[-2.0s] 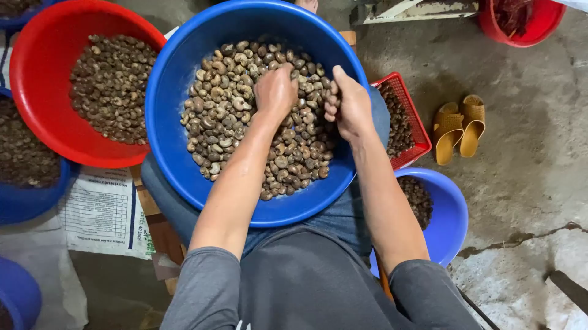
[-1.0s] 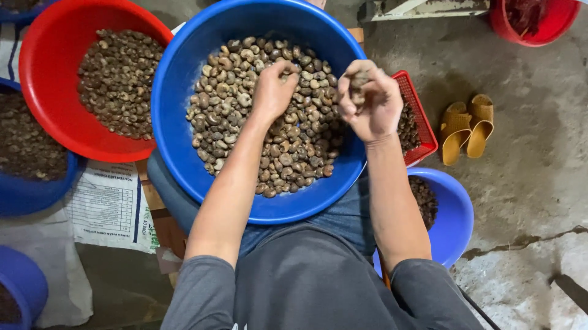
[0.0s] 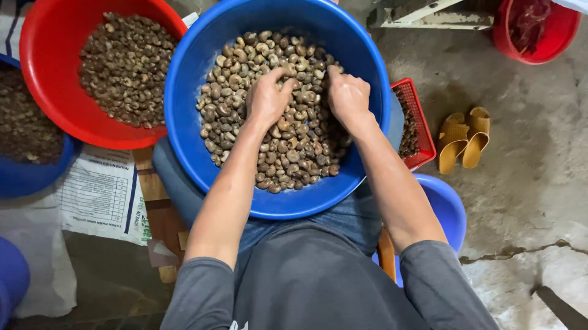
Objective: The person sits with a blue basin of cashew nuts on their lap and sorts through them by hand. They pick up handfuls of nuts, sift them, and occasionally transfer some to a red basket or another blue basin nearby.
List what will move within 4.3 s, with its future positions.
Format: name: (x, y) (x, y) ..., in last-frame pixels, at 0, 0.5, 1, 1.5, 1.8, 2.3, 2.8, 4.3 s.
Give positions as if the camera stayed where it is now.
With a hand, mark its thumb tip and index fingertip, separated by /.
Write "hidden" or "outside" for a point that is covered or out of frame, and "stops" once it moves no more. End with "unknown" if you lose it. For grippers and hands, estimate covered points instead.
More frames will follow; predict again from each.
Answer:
left hand: (290, 85)/(292, 76) (302, 74)/(302, 69) (307, 54)/(309, 52) (320, 59)/(314, 50) (328, 59)/(325, 54) (291, 80)/(289, 77) (266, 107)/(270, 103) (291, 125)/(294, 106)
right hand: (339, 83)/(338, 72) (337, 89)/(340, 73) (335, 84)/(346, 78) (336, 87)/(344, 78) (335, 84)/(345, 77) (328, 68)/(325, 51) (324, 76)/(324, 59) (303, 88)/(289, 102)

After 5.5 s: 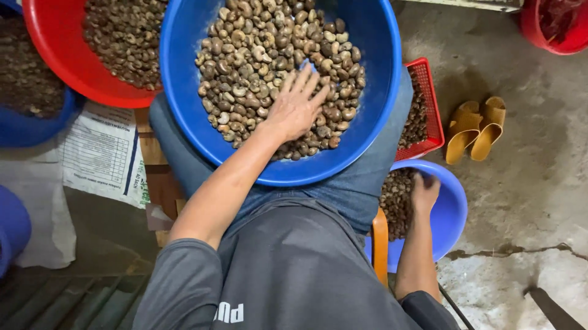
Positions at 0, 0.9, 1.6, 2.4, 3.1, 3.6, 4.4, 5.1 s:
left hand: (317, 111)/(327, 83) (253, 65)/(255, 66) (307, 39)/(308, 29) (313, 53)/(317, 50) (264, 46)/(271, 41) (268, 47)/(273, 42) (258, 36)/(266, 55) (257, 61)/(272, 71)
right hand: (418, 175)/(428, 175) (303, 78)/(314, 41) (314, 98)/(329, 64) (318, 103)/(330, 67) (323, 44)/(321, 36) (327, 46)/(320, 29) (307, 47)/(309, 27) (332, 22)/(326, 46)

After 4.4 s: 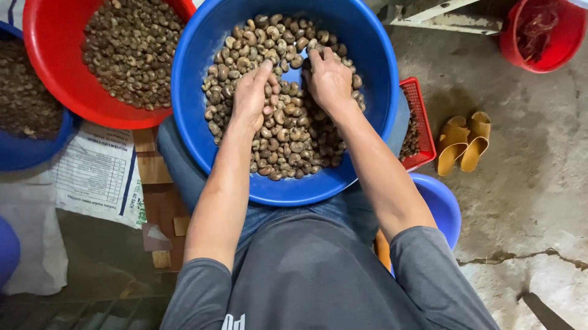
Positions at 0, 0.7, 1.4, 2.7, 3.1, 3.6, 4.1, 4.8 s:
handful of cashew nuts: hidden (332, 86) hidden (339, 79) (343, 78) (349, 77) (355, 77) (342, 88)
left hand: (267, 64)/(275, 82) (264, 85)/(279, 94) (280, 81)/(276, 84) (274, 98)/(278, 95) (280, 87)/(279, 87) (277, 102)/(285, 89) (304, 95)/(304, 100) (298, 84)/(303, 76)
right hand: (312, 71)/(313, 53) (339, 52)/(333, 73) (289, 69)/(296, 51) (345, 63)/(336, 63) (295, 85)/(300, 74) (303, 72)/(307, 74) (371, 52)/(358, 66) (344, 72)/(339, 75)

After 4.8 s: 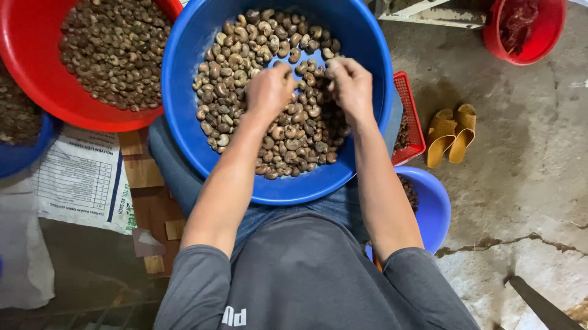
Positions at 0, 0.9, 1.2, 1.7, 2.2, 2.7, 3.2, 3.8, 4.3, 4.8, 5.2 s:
handful of cashew nuts: (332, 81) hidden hidden hidden hidden (316, 76) (293, 93) (312, 96) (444, 160) hidden hidden
left hand: (286, 77)/(292, 69) (276, 120)/(276, 118) (282, 92)/(275, 86) (264, 81)/(262, 71) (252, 105)/(256, 106) (254, 95)/(260, 104) (267, 79)/(265, 75) (248, 93)/(252, 87) (266, 110)/(261, 108) (238, 87)/(249, 82) (255, 103)/(253, 107)
right hand: (333, 63)/(328, 67) (308, 98)/(307, 99) (314, 94)/(315, 95) (305, 97)/(304, 90) (284, 90)/(289, 84) (320, 52)/(301, 55) (294, 61)/(277, 85) (326, 61)/(299, 76) (473, 152)/(456, 144) (423, 199)/(417, 200) (409, 124)/(425, 109)

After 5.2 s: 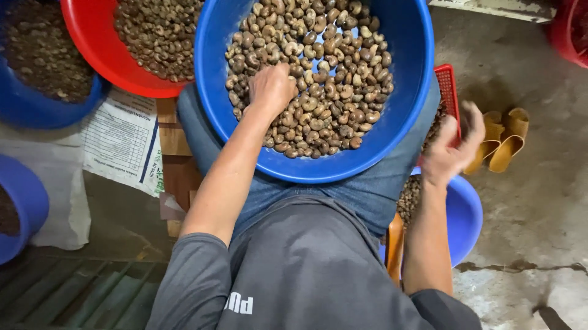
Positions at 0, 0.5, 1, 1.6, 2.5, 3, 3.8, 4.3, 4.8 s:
handful of cashew nuts: hidden hidden hidden hidden hidden hidden (342, 51) (336, 54) (331, 58)
left hand: (288, 85)/(285, 89) (279, 66)/(277, 66) (276, 41)/(280, 39) (261, 49)/(265, 38) (285, 71)/(292, 56) (281, 77)/(290, 59) (290, 44)/(297, 39) (297, 42)/(297, 47) (269, 9)/(284, 15)
right hand: (451, 120)/(471, 105) (305, 72)/(308, 66) (313, 68)/(313, 58) (300, 42)/(302, 21) (331, 27)/(327, 42) (308, 38)/(304, 37) (359, 29)/(335, 26) (310, 41)/(308, 10) (324, 37)/(323, 27)

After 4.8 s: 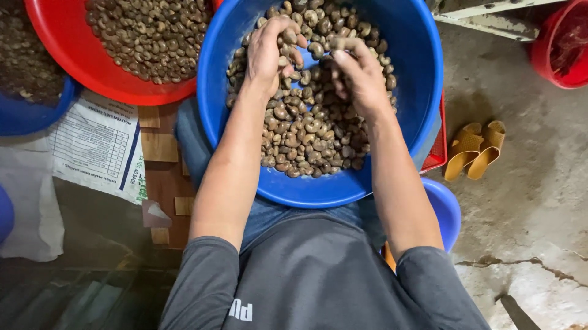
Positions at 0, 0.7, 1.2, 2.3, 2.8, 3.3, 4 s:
handful of cashew nuts: (342, 75) hidden hidden (359, 107) (468, 193) (407, 211) hidden
left hand: (283, 22)/(297, 28) (297, 59)/(296, 39) (289, 67)/(292, 45) (351, 90)/(349, 60) (379, 107)/(382, 75) (339, 152)/(346, 122) (331, 154)/(337, 127)
right hand: (338, 54)/(335, 43) (339, 40)/(339, 32) (309, 33)/outside (383, 77)/(354, 82) (491, 176)/(476, 181) (425, 208)/(412, 200) (423, 127)/(420, 116)

